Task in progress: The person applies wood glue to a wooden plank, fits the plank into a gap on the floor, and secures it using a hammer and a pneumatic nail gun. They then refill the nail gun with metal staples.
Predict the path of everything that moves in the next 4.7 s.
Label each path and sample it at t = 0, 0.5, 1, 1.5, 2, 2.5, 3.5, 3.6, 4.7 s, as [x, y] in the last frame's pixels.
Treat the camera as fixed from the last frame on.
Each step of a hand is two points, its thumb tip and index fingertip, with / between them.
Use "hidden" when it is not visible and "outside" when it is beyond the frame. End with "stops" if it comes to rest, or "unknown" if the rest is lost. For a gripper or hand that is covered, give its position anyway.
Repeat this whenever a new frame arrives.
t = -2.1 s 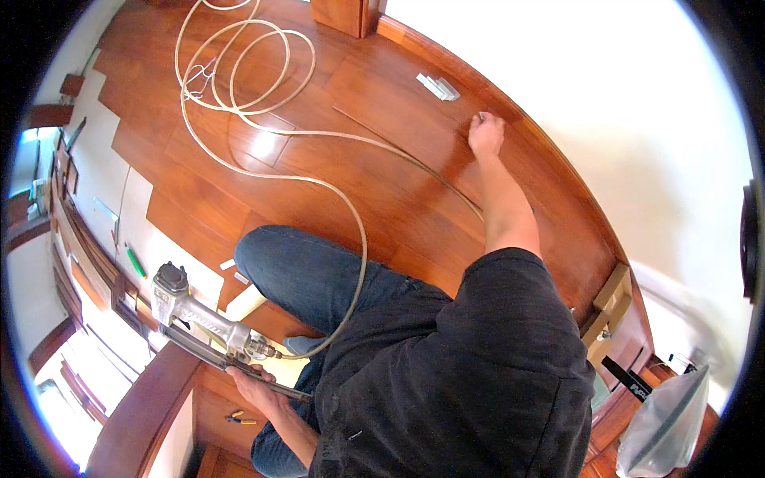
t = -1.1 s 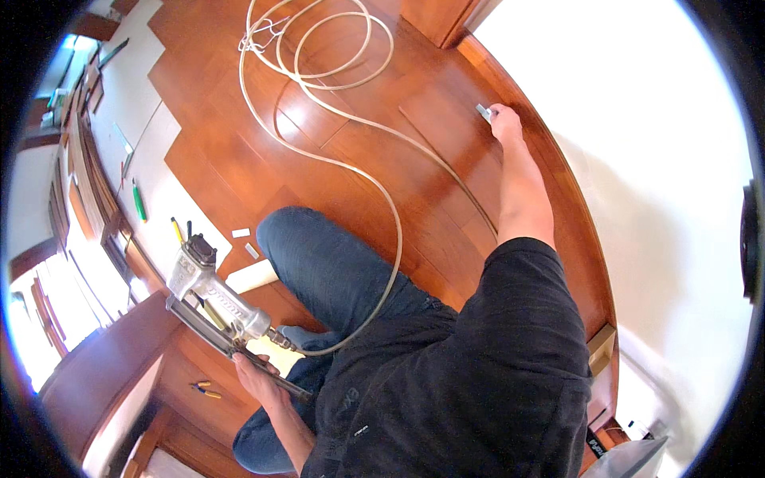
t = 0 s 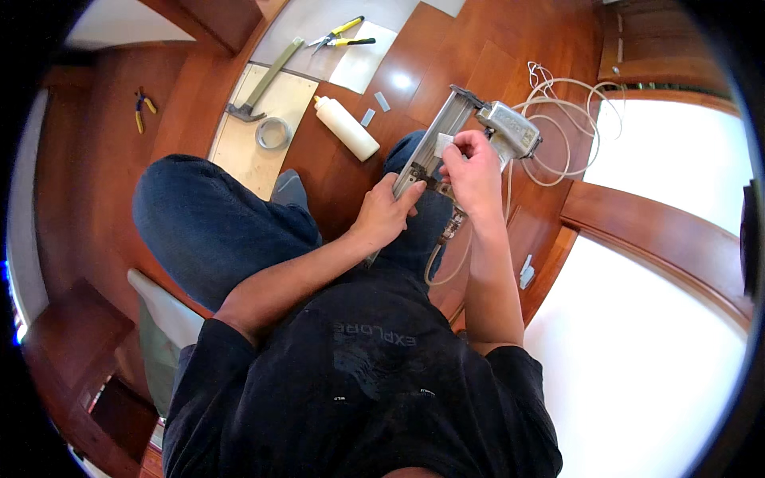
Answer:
silver pneumatic nail gun: [478, 137] [469, 145] [466, 99] [465, 92] [468, 93] [461, 103] [462, 108] stops
strip of metal staples: [443, 145] [457, 142] [431, 116] [430, 110] [426, 126] [427, 127] [435, 102] stops
left hand: [423, 183]/[410, 194] [427, 185]/[412, 191] [430, 165]/[418, 179] [424, 169]/[415, 181] [425, 170]/[416, 182] [429, 167]/[421, 181] stops
right hand: [447, 146]/[449, 137] [450, 142]/[448, 126] [429, 113]/[440, 115] [424, 112]/[434, 116] [418, 129]/[434, 117] [462, 105]/[460, 90] [433, 108]/[434, 94] [433, 108]/[435, 95] [428, 113]/[437, 100]

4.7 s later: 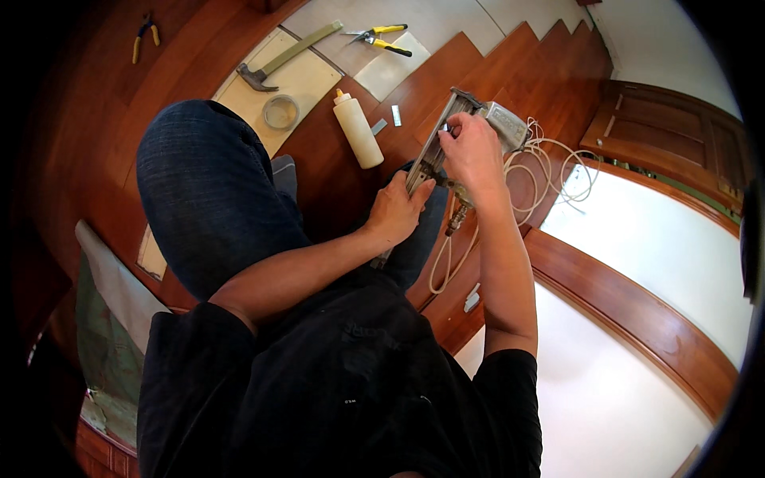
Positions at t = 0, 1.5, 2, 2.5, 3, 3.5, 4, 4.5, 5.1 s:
silver pneumatic nail gun: [476, 139] [526, 175] [536, 177] [531, 194] [408, 128] [246, 119] [263, 124] [265, 125] [266, 136]
strip of metal staples: [446, 128] [507, 143] hidden hidden hidden hidden hidden hidden hidden
left hand: [433, 181]/[416, 192] [430, 220]/[436, 188] [438, 207]/[437, 161] [426, 198]/[437, 164] [290, 243]/[258, 188] [155, 449]/[148, 447] [87, 235]/[80, 225] [133, 89]/[126, 83] [130, 102]/[124, 91]
right hand: [444, 133]/[454, 124] [544, 189]/[539, 173] [546, 206]/[545, 173] [531, 234]/[528, 193] [444, 173]/[426, 147] [242, 135]/[244, 125] [257, 140]/[263, 134] [261, 141]/[268, 140] [254, 152]/[263, 145]

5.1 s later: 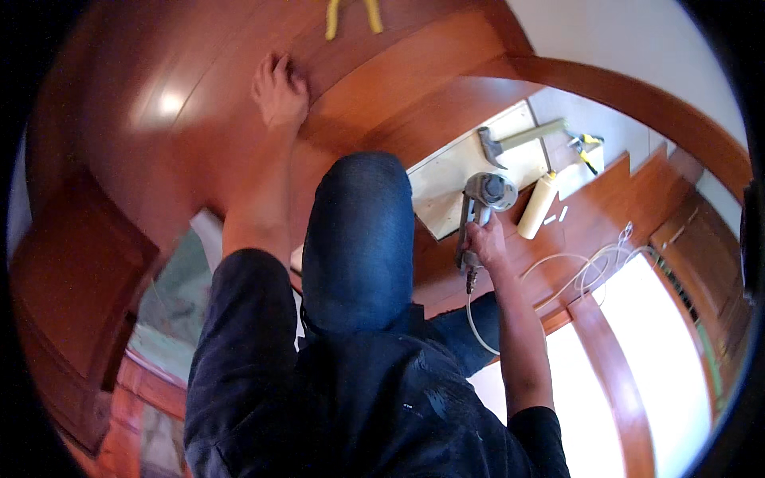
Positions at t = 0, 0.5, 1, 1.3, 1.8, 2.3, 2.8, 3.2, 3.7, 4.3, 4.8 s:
silver pneumatic nail gun: [483, 209] [479, 194] [473, 186] [469, 188] [491, 176] [487, 145] [480, 143] [458, 154] [431, 175] [411, 193] [388, 201]
claw hammer with olive handle: [518, 139] [518, 139] [522, 134] [555, 137] [560, 141] stops
left hand: [296, 75]/[286, 56] [279, 74]/[276, 56] [468, 154]/[485, 142] [508, 142]/[519, 134] [508, 113]/[511, 113] [507, 115]/[508, 113] [505, 112]/[507, 111] [506, 111]/[508, 111] [507, 107]/[506, 106] stops
right hand: [472, 224]/[475, 212] [469, 220]/[469, 211] [467, 211]/[467, 202] [465, 212]/[467, 203] [495, 179]/[483, 172] [493, 135]/[482, 134] [487, 124]/[478, 126] [461, 139]/[457, 138] [437, 159]/[428, 158] [412, 184]/[406, 180] [384, 192]/[383, 188]

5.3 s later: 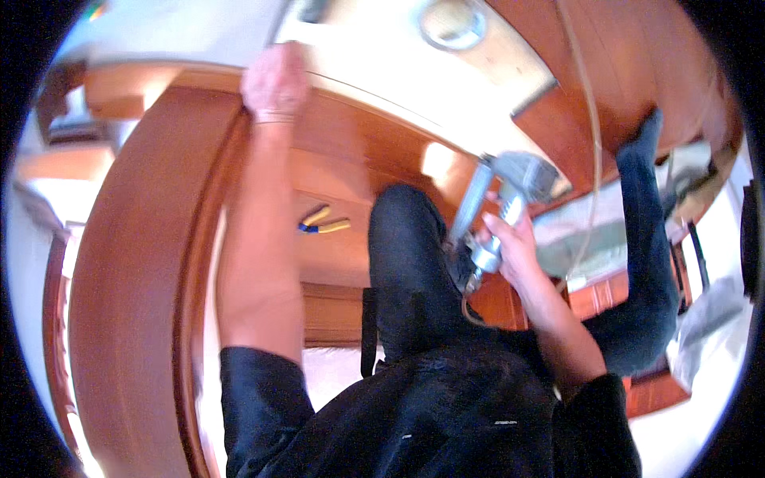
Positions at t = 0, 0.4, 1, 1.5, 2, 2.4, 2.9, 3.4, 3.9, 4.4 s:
silver pneumatic nail gun: [504, 197] [375, 136] [293, 76] [280, 75] [285, 84] [346, 96] [319, 98] [368, 122] [356, 110] [398, 132]
left hand: [305, 49]/[302, 52] [334, 119]/[315, 84] [337, 124]/[329, 94] [339, 125]/[334, 95] [335, 131]/[335, 101] [328, 124]/[329, 95] [344, 126]/[338, 95] [341, 128]/[334, 96] [335, 128]/[329, 97] [335, 132]/[324, 98]
right hand: [490, 220]/[499, 195] [384, 178]/[369, 120] [288, 113]/[290, 73] [264, 115]/[275, 76] [268, 128]/[277, 91] [320, 141]/[331, 102] [305, 137]/[315, 94] [339, 164]/[355, 120] [340, 153]/[349, 106] [373, 178]/[386, 146]

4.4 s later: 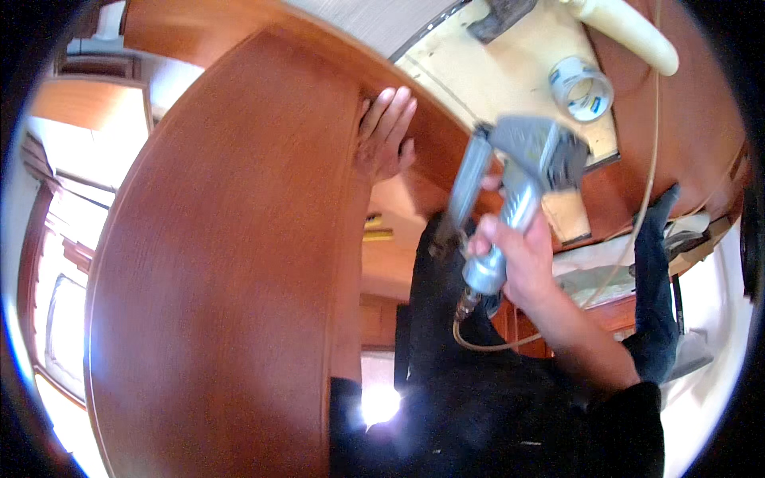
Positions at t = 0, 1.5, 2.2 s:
silver pneumatic nail gun: [516, 179] [561, 162] [670, 178]
left hand: [410, 144]/[412, 107] [425, 77]/[416, 40] outside
right hand: [490, 218]/[494, 185] [553, 196]/[558, 155] [678, 233]/[663, 191]

